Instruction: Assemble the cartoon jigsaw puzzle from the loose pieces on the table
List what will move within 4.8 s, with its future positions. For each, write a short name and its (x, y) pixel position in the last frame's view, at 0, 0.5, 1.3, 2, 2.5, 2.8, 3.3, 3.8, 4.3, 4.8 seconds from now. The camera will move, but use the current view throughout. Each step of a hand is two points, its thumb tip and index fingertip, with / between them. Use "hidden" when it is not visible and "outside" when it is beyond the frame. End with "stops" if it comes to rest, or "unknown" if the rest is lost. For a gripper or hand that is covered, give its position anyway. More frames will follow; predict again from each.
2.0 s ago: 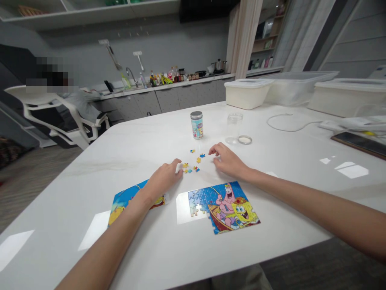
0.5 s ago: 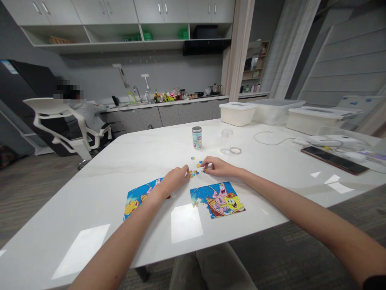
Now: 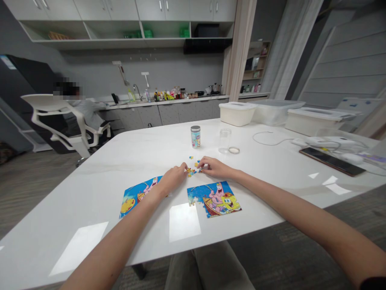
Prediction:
yellow and orange puzzle piece: (189, 170) (188, 171) (193, 169) (197, 169) stops
left hand: (187, 172)/(187, 169) (187, 172)/(187, 170) (193, 170)/(192, 172) (198, 170)/(197, 174) (198, 168)/(198, 174) (200, 170)/(198, 176) (200, 169)/(198, 175) (199, 168)/(196, 173) (201, 170)/(198, 174) (201, 171)/(198, 175)
right hand: (203, 171)/(198, 169) (202, 173)/(198, 170) (200, 174)/(195, 170) (198, 171)/(197, 169) (199, 171)/(196, 166) (198, 172)/(196, 166) (197, 175)/(200, 170) stops

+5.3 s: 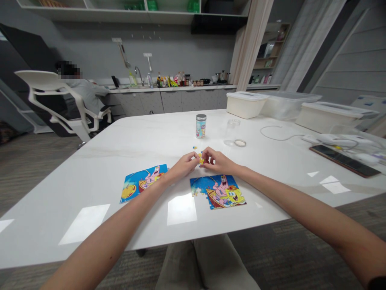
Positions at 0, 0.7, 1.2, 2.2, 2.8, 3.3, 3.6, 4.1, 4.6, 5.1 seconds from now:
left hand: (202, 160)/(199, 162) (204, 162)/(201, 164) (202, 161)/(205, 167) (206, 165)/(203, 170) (205, 162)/(204, 167) (198, 157)/(198, 160) (196, 164)/(193, 163) (192, 164)/(193, 163) (190, 163)/(191, 163) (190, 161)/(192, 162)
right hand: (201, 166)/(204, 160) (201, 162)/(204, 161) (202, 160)/(204, 159) (203, 160)/(199, 161) (204, 162)/(199, 158) (205, 156)/(208, 155) (208, 159)/(208, 159) (204, 162)/(199, 162) (205, 162)/(200, 162) (203, 165)/(196, 164)

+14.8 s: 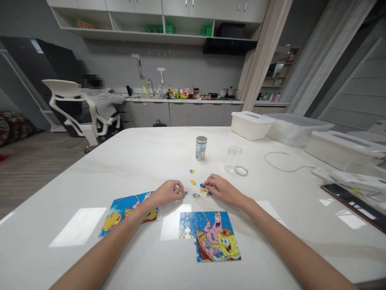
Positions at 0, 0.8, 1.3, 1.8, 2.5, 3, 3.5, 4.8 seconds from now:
light blue and yellow puzzle piece: (186, 193) (186, 193) (187, 195) (189, 205) (192, 207) (191, 203) (187, 196) (186, 194)
yellow and orange puzzle piece: (203, 190) (203, 190) (198, 195) (195, 198) (191, 202) (193, 198) (204, 190) (204, 190)
left hand: (186, 196)/(183, 195) (186, 196)/(183, 195) (185, 198)/(184, 197) (192, 211)/(187, 210) (191, 201)/(191, 206) (191, 198)/(190, 203) (187, 192)/(183, 196) (184, 191)/(182, 189)
right hand: (207, 187)/(204, 188) (206, 191)/(201, 192) (203, 195)/(197, 197) (192, 208)/(189, 204) (191, 212)/(191, 200) (195, 201)/(196, 193) (218, 176)/(219, 173) (212, 189)/(209, 187)

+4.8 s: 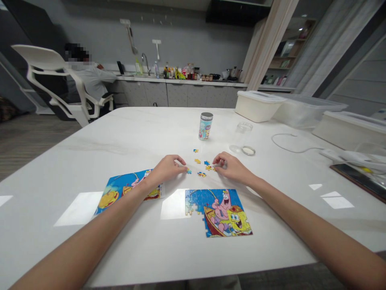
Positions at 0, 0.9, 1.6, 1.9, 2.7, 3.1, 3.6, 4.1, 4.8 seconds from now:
light blue and yellow puzzle piece: (189, 172) (189, 172) (189, 172) (189, 172) (192, 174) (197, 174) (198, 182) (196, 206) (193, 211)
left hand: (188, 170)/(185, 169) (188, 170)/(185, 170) (188, 170)/(186, 170) (187, 172)/(186, 169) (189, 175)/(186, 176) (195, 174)/(192, 177) (197, 188)/(194, 190) (189, 215)/(188, 212) (190, 214)/(185, 211)
right hand: (217, 169)/(214, 166) (212, 170)/(208, 162) (215, 166)/(208, 164) (215, 167)/(208, 165) (218, 165)/(209, 163) (203, 177)/(199, 171) (201, 181)/(199, 181) (199, 200)/(196, 201) (206, 210)/(207, 220)

